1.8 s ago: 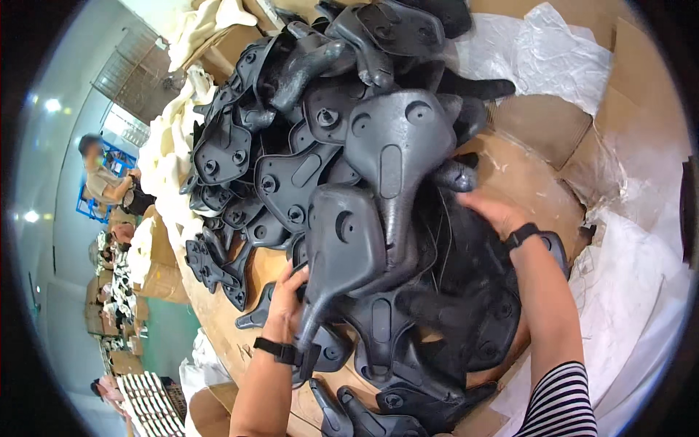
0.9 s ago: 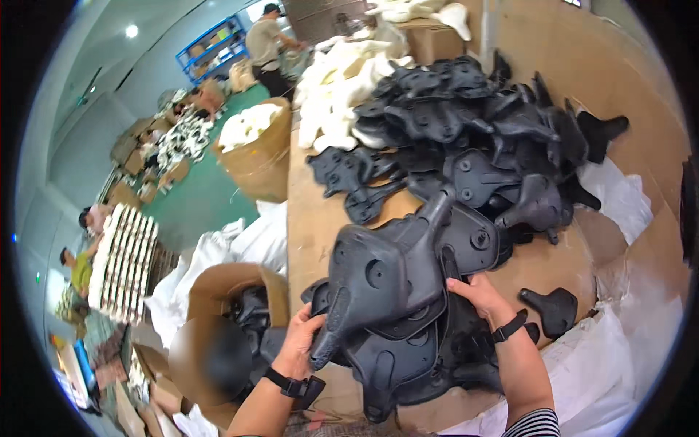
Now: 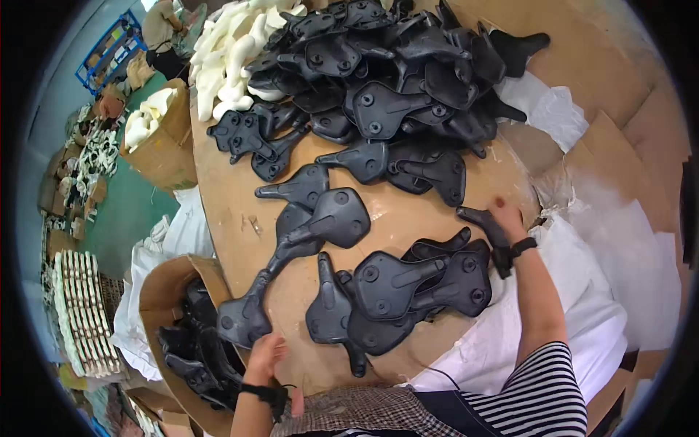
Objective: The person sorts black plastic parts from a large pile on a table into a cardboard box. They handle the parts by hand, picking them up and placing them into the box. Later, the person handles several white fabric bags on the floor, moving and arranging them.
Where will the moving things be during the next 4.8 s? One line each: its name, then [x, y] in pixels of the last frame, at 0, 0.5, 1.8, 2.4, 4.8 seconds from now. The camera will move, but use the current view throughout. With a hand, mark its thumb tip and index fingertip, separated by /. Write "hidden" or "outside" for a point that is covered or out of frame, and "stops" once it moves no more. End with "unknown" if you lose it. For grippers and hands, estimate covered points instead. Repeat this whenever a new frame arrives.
bunch of black saddle shells: [399, 293] [414, 281] [387, 293] [136, 373] hidden
left hand: [277, 333]/[280, 335] [322, 312]/[314, 313] [350, 315]/[314, 287] [156, 398]/[109, 369] [380, 109]/[383, 111]
right hand: [489, 205]/[494, 196] [486, 209]/[488, 198] [425, 283]/[416, 252] [217, 356]/[212, 296] [479, 133]/[470, 132]

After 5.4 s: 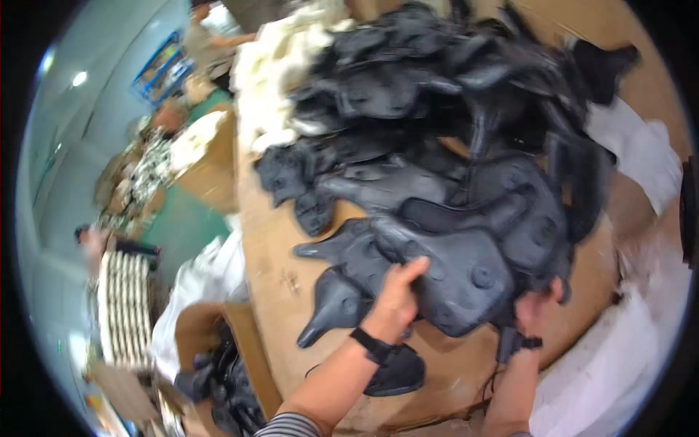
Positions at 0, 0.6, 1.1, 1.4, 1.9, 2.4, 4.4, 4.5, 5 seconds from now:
bunch of black saddle shells: [464, 235] [310, 328] [232, 378] [232, 378] hidden hidden hidden hidden hidden
bunch of black saddle shells: hidden hidden [405, 280] [405, 280] [405, 280] [418, 265] [218, 371] [218, 371] hidden
black saddle shell: hidden hidden hidden hidden hidden hidden [356, 342] [384, 334] [468, 282]
left hand: [426, 260]/[433, 254] [230, 423]/[241, 399] [246, 436]/[249, 436] [215, 414]/[210, 412] [298, 304]/[286, 295] [327, 305]/[317, 307] [216, 399]/[203, 396] [209, 375]/[195, 367] [388, 111]/[370, 107]
right hand: [560, 279]/[546, 263] [478, 342]/[450, 314] [275, 398]/[283, 387] [462, 322]/[461, 314] [540, 278]/[538, 278] [546, 211]/[538, 212] [378, 373]/[365, 352] [416, 364]/[403, 342] [597, 153]/[593, 153]

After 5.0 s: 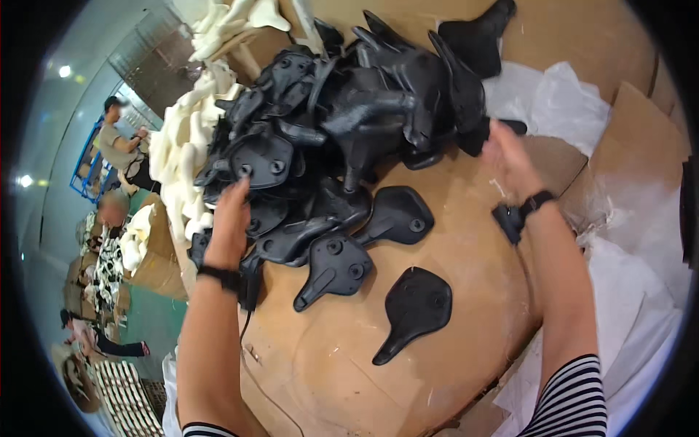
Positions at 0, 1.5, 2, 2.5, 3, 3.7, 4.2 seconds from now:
bunch of black saddle shells: [371, 153] [417, 217] [421, 217] [415, 235] [406, 248] [405, 378] outside
left hand: [256, 187]/[248, 184] [345, 229]/[341, 224] [368, 208]/[365, 209] [352, 267]/[348, 259] [348, 264]/[353, 266] [396, 392]/[375, 360] outside
right hand: [496, 125]/[495, 126] [495, 110]/[505, 100] [489, 150]/[490, 142] [511, 202]/[514, 186] [480, 222]/[475, 184] [370, 405]/[361, 382] outside

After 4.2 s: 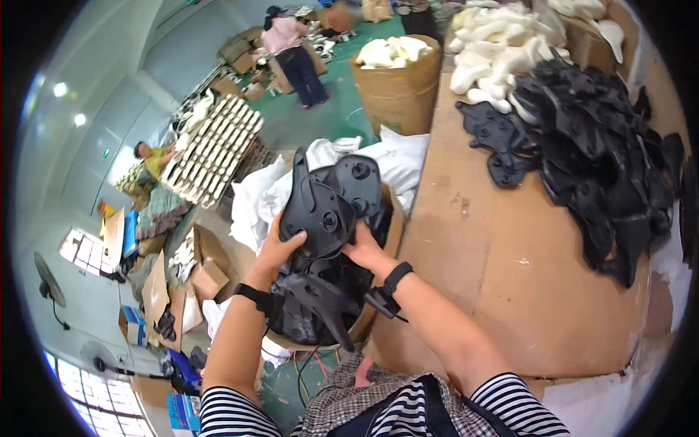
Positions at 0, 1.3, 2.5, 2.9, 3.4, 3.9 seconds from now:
bunch of black saddle shells: [579, 208] [569, 205] [417, 255] [327, 254] [330, 270] [330, 259]
pair of black saddle shells: [505, 151] [505, 151] [505, 151] [505, 151] [514, 156] [510, 224]
left hand: [310, 234]/[294, 216] [547, 149]/[538, 155] [386, 264]/[385, 256] [287, 279]/[285, 275] [310, 279]/[300, 274] [319, 271]/[306, 267]
right hand: [342, 246]/[345, 216] [618, 242]/[614, 249] [459, 274]/[454, 262] [463, 199]/[468, 196] [525, 163]/[531, 160] [522, 241]/[521, 236]

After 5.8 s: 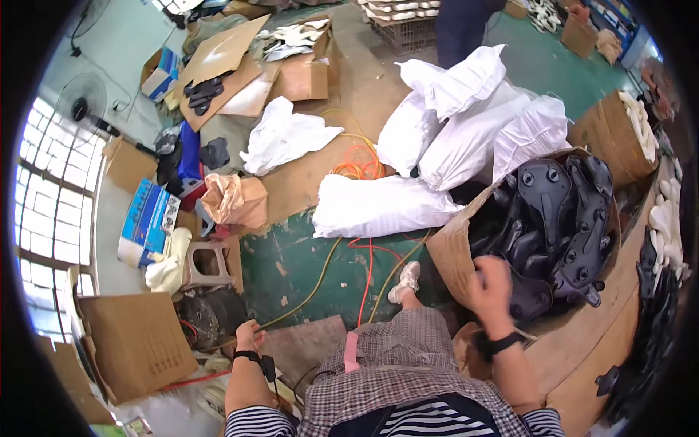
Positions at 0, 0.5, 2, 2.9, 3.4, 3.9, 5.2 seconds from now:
white woven sack: [380, 208] [380, 208] [316, 166] [284, 151] [284, 151] [284, 151] hidden
white woven sack: [470, 80] [470, 80] [470, 80] [477, 86] [477, 76] [405, 66] [281, 146]
white woven sack: [422, 76] [422, 76] [422, 76] [422, 76] [422, 76] hidden [436, 84]
left hand: [252, 320]/[255, 320] [361, 234]/[359, 231] [250, 164]/[265, 154] [432, 86]/[433, 96] [441, 81]/[451, 97] [353, 69]/[371, 70] [391, 90]/[393, 104]
right hand: [479, 277]/[482, 266] [402, 229]/[405, 230] [225, 138]/[229, 134] [509, 70]/[520, 75] [474, 40]/[479, 50] [342, 21]/[336, 18] [457, 110]/[453, 120]

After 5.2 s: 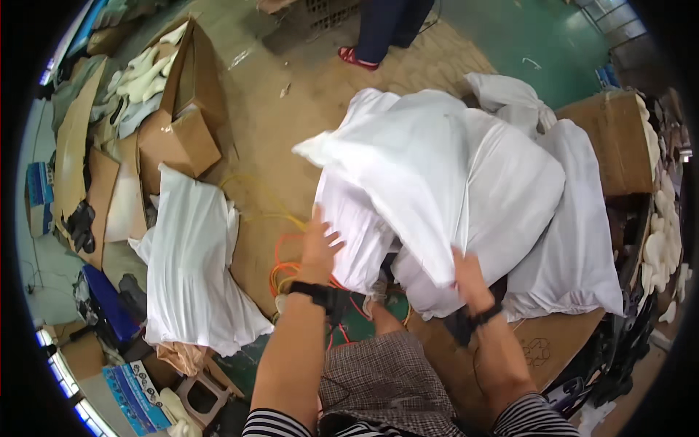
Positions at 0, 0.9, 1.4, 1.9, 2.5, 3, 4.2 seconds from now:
white woven sack: [406, 175] [365, 233] [370, 248] [208, 269] [182, 259] [169, 261] [169, 261]
white woven sack: [349, 224] [349, 224] [349, 224] [349, 224] [349, 224] [349, 224] [239, 302]
left hand: [318, 211]/[328, 220] [334, 230]/[318, 225] [358, 320]/[349, 314] [156, 333]/[152, 332] [161, 309]/[152, 304] [178, 281]/[174, 274] [235, 345]/[228, 351]
right hand: [454, 246]/[446, 263] [410, 252]/[401, 257] [390, 281]/[378, 282] [251, 316]/[246, 313] [177, 287]/[181, 288] [469, 287]/[470, 288] [316, 286]/[297, 282]

